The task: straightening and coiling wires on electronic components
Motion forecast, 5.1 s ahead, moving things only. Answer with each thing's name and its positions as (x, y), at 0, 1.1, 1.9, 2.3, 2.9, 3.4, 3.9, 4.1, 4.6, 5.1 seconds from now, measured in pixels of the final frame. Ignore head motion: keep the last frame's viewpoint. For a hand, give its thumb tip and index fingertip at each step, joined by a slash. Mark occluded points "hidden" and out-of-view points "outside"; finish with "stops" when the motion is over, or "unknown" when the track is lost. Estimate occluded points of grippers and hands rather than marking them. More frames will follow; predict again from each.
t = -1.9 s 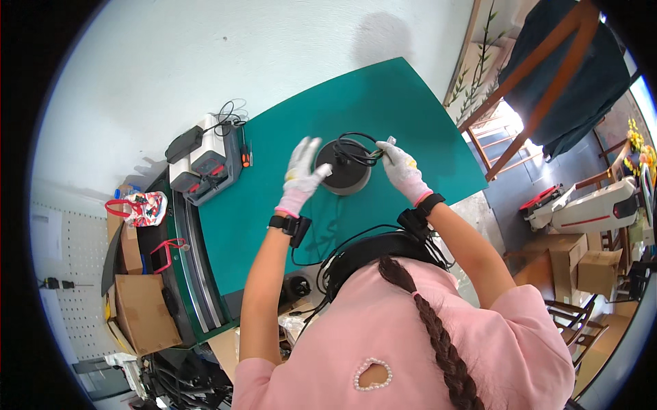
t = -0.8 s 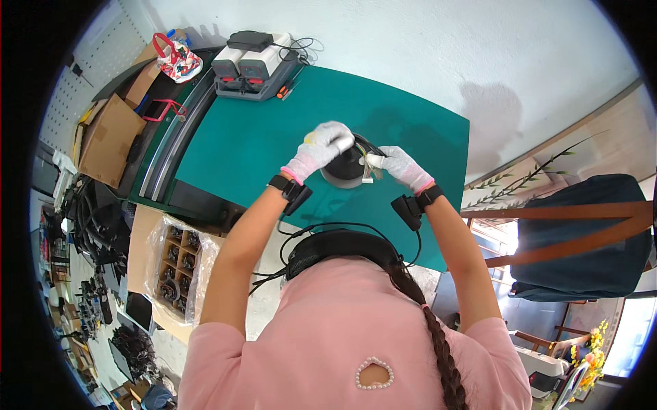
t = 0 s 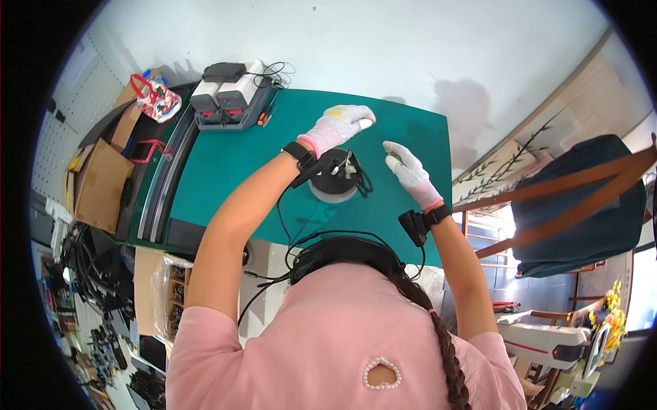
round gray and black hub motor with attached cable: (335, 175) (333, 176) (352, 172) (373, 167) (363, 163) (367, 164) (365, 161) (363, 159) (363, 157) (357, 157)
left hand: (368, 121)/(369, 118) (351, 183)/(349, 174) (363, 159)/(352, 161) (370, 158)/(372, 147) (424, 130)/(427, 105) (433, 142)/(438, 116) (432, 140)/(438, 115) (432, 136)/(434, 115) (427, 131)/(430, 113) (418, 129)/(424, 96)
right hand: (389, 160)/(388, 145) (498, 316)/(501, 308) (533, 195)/(513, 182) (481, 135)/(462, 132) (430, 144)/(411, 139) (436, 152)/(417, 144) (442, 149)/(424, 150) (441, 144)/(423, 150) (440, 138)/(419, 144) (423, 132)/(416, 141)

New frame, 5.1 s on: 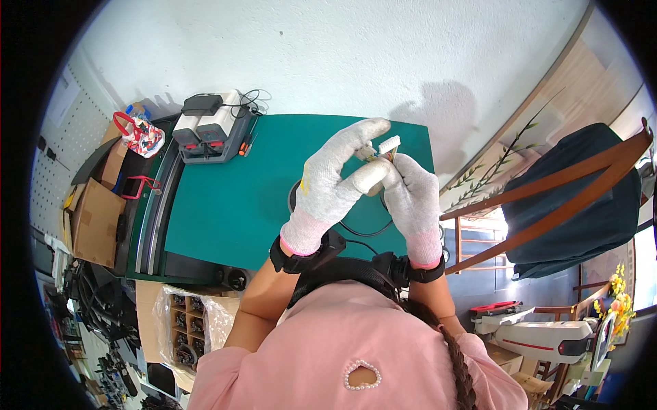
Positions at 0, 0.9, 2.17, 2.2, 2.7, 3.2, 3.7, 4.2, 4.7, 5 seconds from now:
round gray and black hub motor with attached cable: (313, 202) (310, 199) (305, 203) (305, 204) (305, 206) (310, 209) (331, 211) (361, 217) (333, 213) (328, 211)
left hand: (377, 162)/(380, 126) (354, 138)/(363, 128) (345, 147)/(359, 146) (344, 144)/(357, 144) (323, 139)/(333, 133) (366, 165)/(369, 144) (424, 183)/(415, 194) (471, 202)/(462, 210) (470, 222)/(448, 230) (436, 233)/(428, 231)
right hand: (384, 163)/(378, 171) (362, 171)/(359, 169) (358, 172)/(346, 173) (356, 172)/(345, 172) (348, 176)/(342, 171) (411, 143)/(399, 133) (476, 174)/(466, 160) (567, 225)/(569, 207) (568, 243)/(565, 229) (567, 255)/(563, 245)

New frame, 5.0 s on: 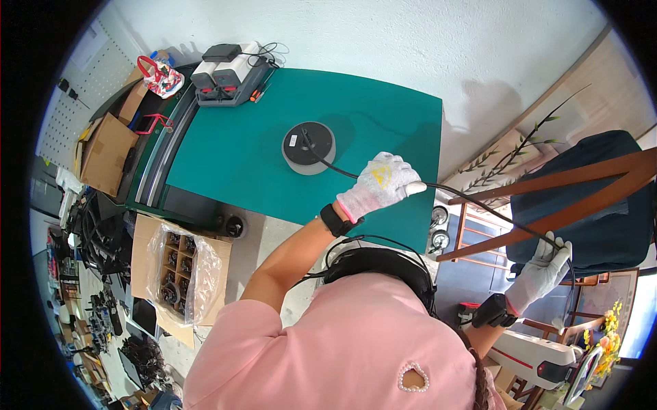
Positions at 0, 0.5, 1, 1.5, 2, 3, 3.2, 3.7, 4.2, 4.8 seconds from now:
round gray and black hub motor with attached cable: (309, 148) (306, 142) (302, 140) (304, 141) (316, 158) (318, 162) (319, 162) (317, 159) (315, 157) (325, 153)
left hand: (419, 189)/(412, 186) (406, 143)/(399, 137) (344, 126)/(338, 126) (325, 125)/(322, 133) (276, 127)/(284, 128) (289, 143)/(299, 148) (288, 141)/(300, 146) (287, 140)/(301, 144) (298, 143)/(301, 142) (322, 142)/(301, 136)
right hand: (567, 252)/(565, 241) (560, 279)/(557, 272) (544, 285)/(559, 280) (551, 291)/(560, 283) (541, 322)/(542, 308) (523, 337)/(522, 329) (523, 339)/(522, 331) (519, 339)/(517, 333) (515, 321)/(511, 314) (504, 251)/(501, 244)

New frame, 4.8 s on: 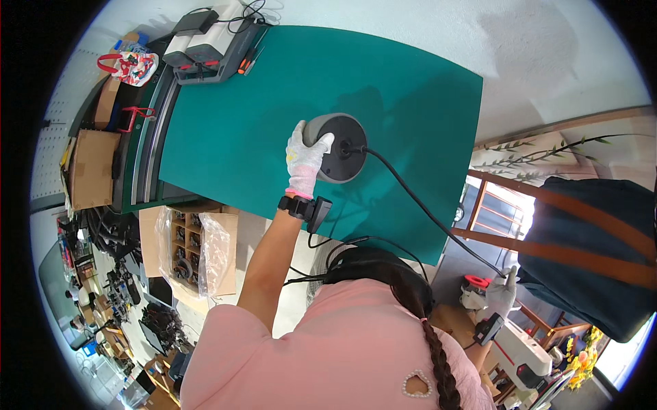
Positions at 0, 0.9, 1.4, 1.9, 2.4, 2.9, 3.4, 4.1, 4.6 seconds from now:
round gray and black hub motor with attached cable: (335, 148) (358, 148) (364, 154) (372, 160) (391, 159) (392, 155) (391, 156) (376, 155) (365, 150)
left hand: (331, 135)/(304, 122) (378, 161)/(343, 123) (333, 154)/(345, 141) (325, 141)/(336, 131) (361, 150)/(379, 134) (344, 186)/(368, 172) (350, 200)/(371, 188) (326, 160)/(336, 158) (349, 161)/(347, 134)
right hand: (515, 274)/(515, 267) (488, 209)/(485, 204) (351, 159)/(403, 132) (370, 161)/(400, 131) (404, 151)/(421, 131) (417, 135)/(422, 127) (417, 137)/(420, 128) (384, 136)/(406, 126) (387, 124)/(397, 116)

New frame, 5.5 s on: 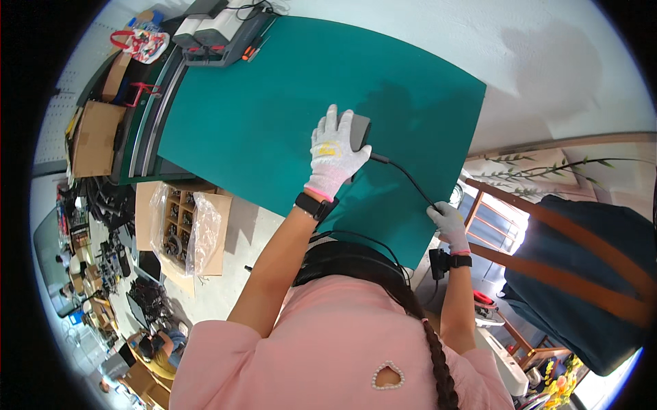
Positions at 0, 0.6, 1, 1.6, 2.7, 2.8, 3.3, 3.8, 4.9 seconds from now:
round gray and black hub motor with attached cable: (349, 146) (328, 135) (323, 131) (320, 130) (316, 120) (316, 119) (315, 123) (293, 121) (311, 124)
left hand: (365, 148)/(348, 111) (325, 122)/(326, 100) (314, 106)/(325, 94) (307, 111)/(315, 98) (276, 121)/(287, 114) (283, 112)/(303, 113) (308, 102)/(333, 115) (313, 111)/(332, 112) (301, 106)/(320, 115)
right hand: (430, 210)/(432, 211) (438, 223)/(441, 221) (429, 233)/(432, 231) (408, 249)/(412, 243) (410, 323)/(415, 316) (408, 318)/(413, 314) (490, 229)/(495, 232) (287, 154)/(280, 142) (427, 172)/(430, 164)

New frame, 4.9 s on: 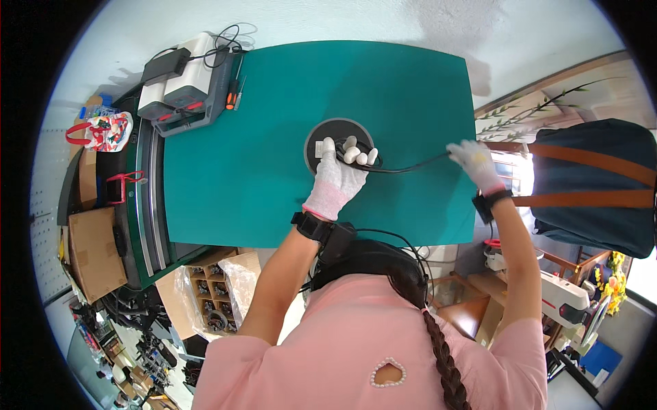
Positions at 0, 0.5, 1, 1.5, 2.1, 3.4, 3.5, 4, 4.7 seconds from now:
left hand: (327, 137)/(355, 140) (328, 138)/(347, 148) (329, 141)/(345, 135) (325, 131)/(340, 139) (332, 128)/(338, 142) (347, 131)/(353, 147) (345, 130)/(352, 145) stops
right hand: (453, 156)/(453, 149) (345, 112)/(341, 109) (347, 172)/(339, 155) (403, 195)/(390, 188) (374, 162)/(371, 161) (358, 137)/(359, 135) (369, 127)/(369, 128) (408, 143)/(396, 144) (389, 152)/(407, 135)

